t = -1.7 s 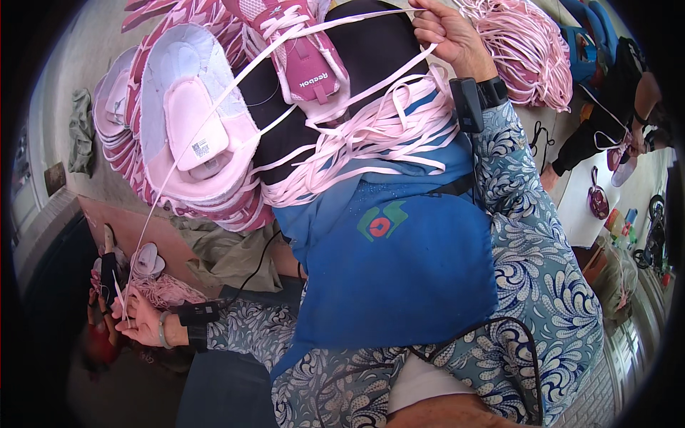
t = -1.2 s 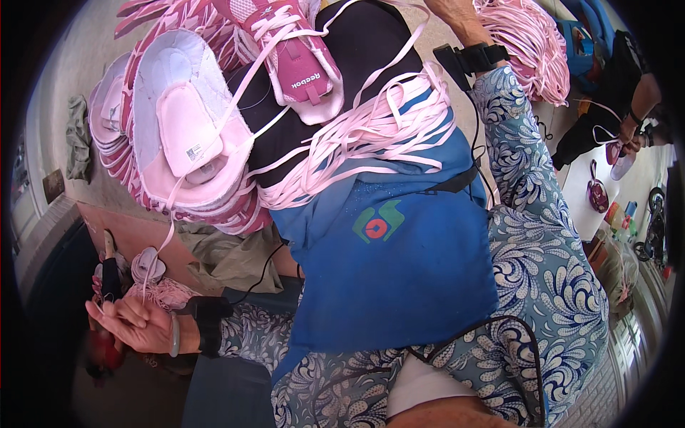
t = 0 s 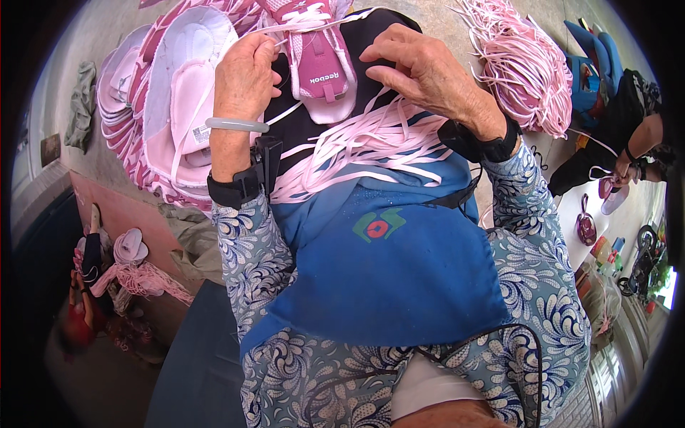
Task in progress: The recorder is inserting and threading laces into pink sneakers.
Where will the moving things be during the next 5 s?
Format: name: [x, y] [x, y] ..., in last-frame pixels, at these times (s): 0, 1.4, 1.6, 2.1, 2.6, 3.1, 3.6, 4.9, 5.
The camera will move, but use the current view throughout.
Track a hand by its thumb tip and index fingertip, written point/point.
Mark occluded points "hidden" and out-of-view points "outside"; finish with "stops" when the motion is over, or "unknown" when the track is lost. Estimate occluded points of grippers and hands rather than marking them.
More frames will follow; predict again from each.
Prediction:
pink Reebok sneaker upper: [310, 41] [315, 39] [321, 37] [318, 35] [307, 38] [305, 40] [302, 38] [307, 26] [304, 28]
left hand: [273, 39]/[276, 42] [278, 31]/[282, 36] [287, 29]/[284, 35] [283, 30]/[288, 34] [291, 55]/[268, 38] [288, 55]/[275, 38] [282, 50]/[276, 34] [325, 65]/[314, 64] [324, 68]/[312, 67]
right hand: [377, 68]/[371, 55] [380, 82]/[376, 74] [387, 58]/[387, 53] [378, 46]/[374, 42] [349, 29]/[341, 23] [338, 26]/[345, 26] [331, 61]/[343, 29] [336, 34]/[339, 22] [336, 38]/[339, 26]

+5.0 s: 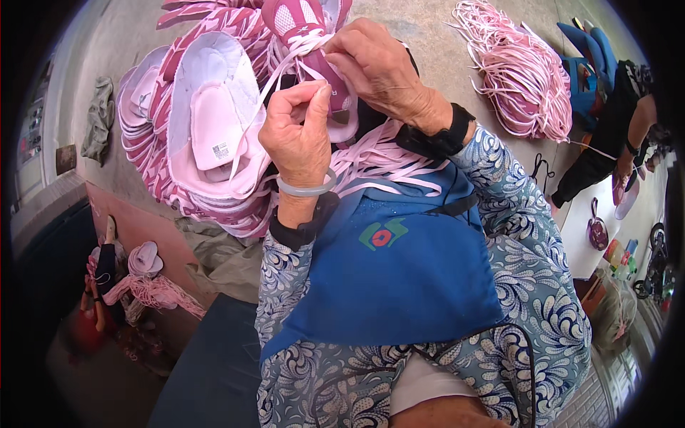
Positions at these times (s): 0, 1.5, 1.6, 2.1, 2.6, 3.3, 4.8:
pink Reebok sneaker upper: [310, 56] [325, 71] [337, 67] [316, 54] [314, 63] stops
pale pink shoelace: [305, 47] [325, 62] [337, 59] [314, 45] [310, 51] stops
left hand: [329, 91]/[319, 91] [452, 201]/[443, 208] [402, 161]/[401, 175] [322, 83]/[341, 85] [313, 106]/[344, 108] [338, 126]/[332, 123] [428, 178]/[402, 196]
right hand: [338, 64]/[341, 53] [372, 93]/[359, 111] [384, 96]/[376, 113] [350, 86]/[344, 96] [366, 186]/[366, 168] [336, 51]/[338, 43] [361, 83]/[349, 60]

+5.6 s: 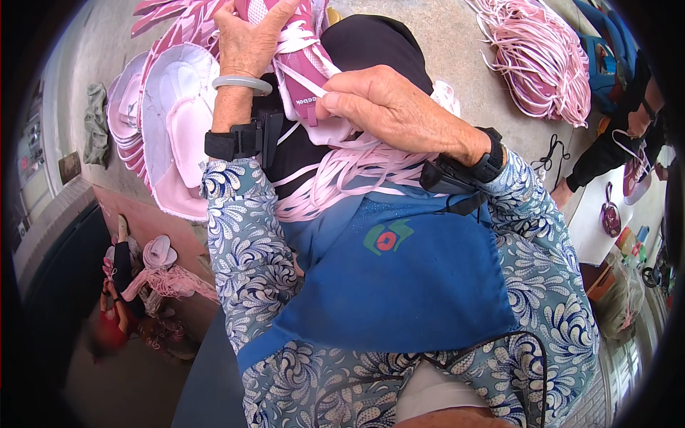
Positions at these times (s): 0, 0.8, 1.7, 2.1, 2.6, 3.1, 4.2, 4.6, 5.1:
pink Reebok sneaker upper: [296, 56] [300, 51] [307, 51] [310, 48] [313, 53] [314, 57] [315, 54] [315, 53] [310, 52]
pale pink shoelace: [294, 44] [298, 46] [305, 39] stops
left hand: [293, 1]/outside [282, 55]/[277, 55] [288, 48]/[288, 48] [285, 37]/[287, 39] [290, 41]/[289, 40] [292, 47]/[291, 44] [291, 43]/[291, 44] [295, 45]/[296, 51] [290, 38]/[292, 59]
right hand: [333, 105]/[331, 119] [407, 61]/[392, 85] [336, 77]/[311, 57] [407, 58]/[401, 42] [330, 39]/[334, 31] [335, 43]/[337, 35] [338, 40]/[336, 33] [338, 33]/[343, 24] [340, 46]/[341, 32]

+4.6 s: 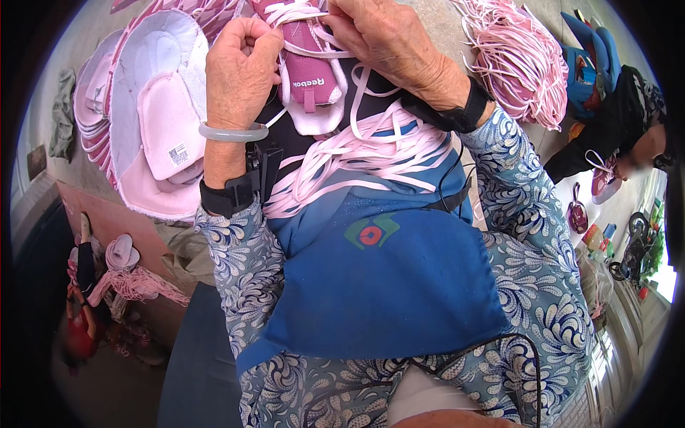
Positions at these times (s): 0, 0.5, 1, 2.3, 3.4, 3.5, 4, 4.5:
pink Reebok sneaker upper: [302, 39] [296, 37] [298, 31] [298, 24] [295, 31] [297, 34] [295, 29] [292, 24]
left hand: [282, 27]/[280, 35] [277, 19]/[275, 44] [281, 18]/[276, 42] [300, 30]/[294, 12] [315, 25]/[288, 4] [306, 22]/[279, 7] [312, 5]/outside outside
right hand: [330, 19]/[338, 9] [330, 33]/[333, 18] [339, 23]/[341, 12] [316, 20]/[320, 6] [323, 96]/[327, 89] [332, 85]/[338, 79] [336, 98]/[342, 94] [308, 118]/[322, 121]

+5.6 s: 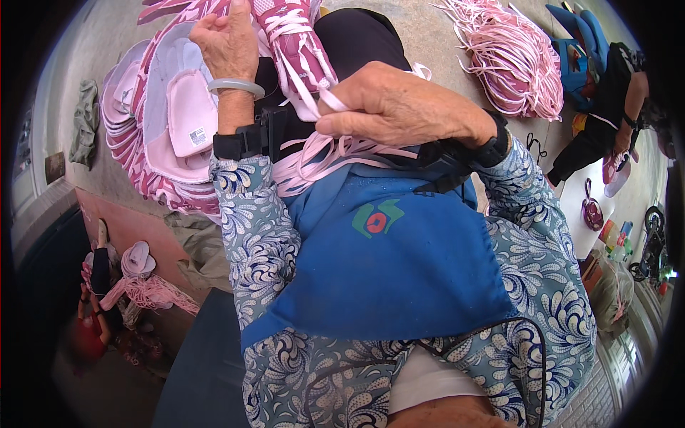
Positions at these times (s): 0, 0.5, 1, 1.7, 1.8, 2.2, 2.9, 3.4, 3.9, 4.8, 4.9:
pink Reebok sneaker upper: [294, 39] [287, 38] [289, 44] [293, 34] [274, 37] [280, 36] [279, 41] [284, 38] stops
pale pink shoelace: [291, 28] [284, 28] [283, 34] [288, 26] [267, 30] [272, 28] [275, 34] [279, 33] [281, 34] stops
left hand: [236, 11]/[204, 23] [295, 73]/[309, 83] [277, 92]/[305, 102] [277, 79]/[296, 76] [235, 73]/[258, 67] [371, 132]/[379, 162] [129, 254]/[147, 272] [111, 352]/[114, 352] [228, 95]/[228, 79] [256, 59]/[251, 62] [255, 58]/[249, 60]
right hand: [313, 138]/[335, 129] [335, 65]/[343, 60] [300, 203]/[322, 188] [321, 61]/[326, 40] [314, 51]/[318, 37] [325, 55]/[325, 43] [387, 10]/[384, 20] [413, 3]/[416, 9] [339, 21]/[334, 12] [356, 9]/[357, 6] [360, 4]/[361, 2]

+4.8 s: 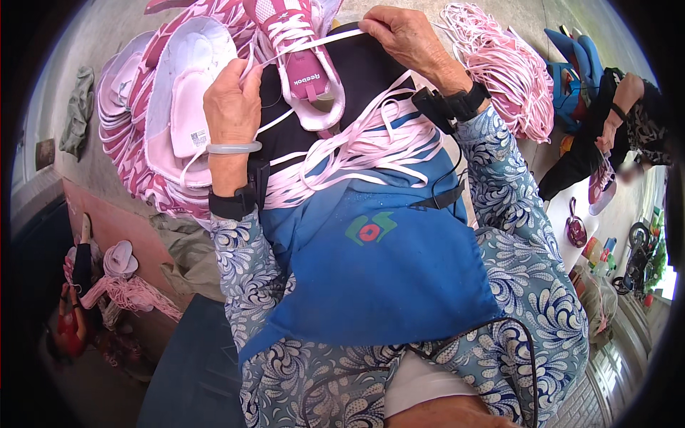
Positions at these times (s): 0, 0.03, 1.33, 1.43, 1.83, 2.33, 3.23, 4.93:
pale pink shoelace: [293, 42] [294, 41] [300, 42] [306, 39] [309, 38] [307, 40] [294, 40] [293, 34]
left hand: [262, 65]/[257, 68] [262, 65]/[255, 66] [267, 76]/[268, 81] [273, 70]/[274, 74] [280, 55]/[284, 57] [286, 52]/[290, 55] [281, 65]/[272, 55] [280, 57]/[281, 47]
right hand: [365, 25]/[365, 22] [369, 21]/[370, 18] [388, 67]/[379, 56] [378, 88]/[366, 76] [369, 72]/[368, 68] [350, 49]/[347, 42] [334, 34]/[335, 31] [329, 50]/[331, 31]

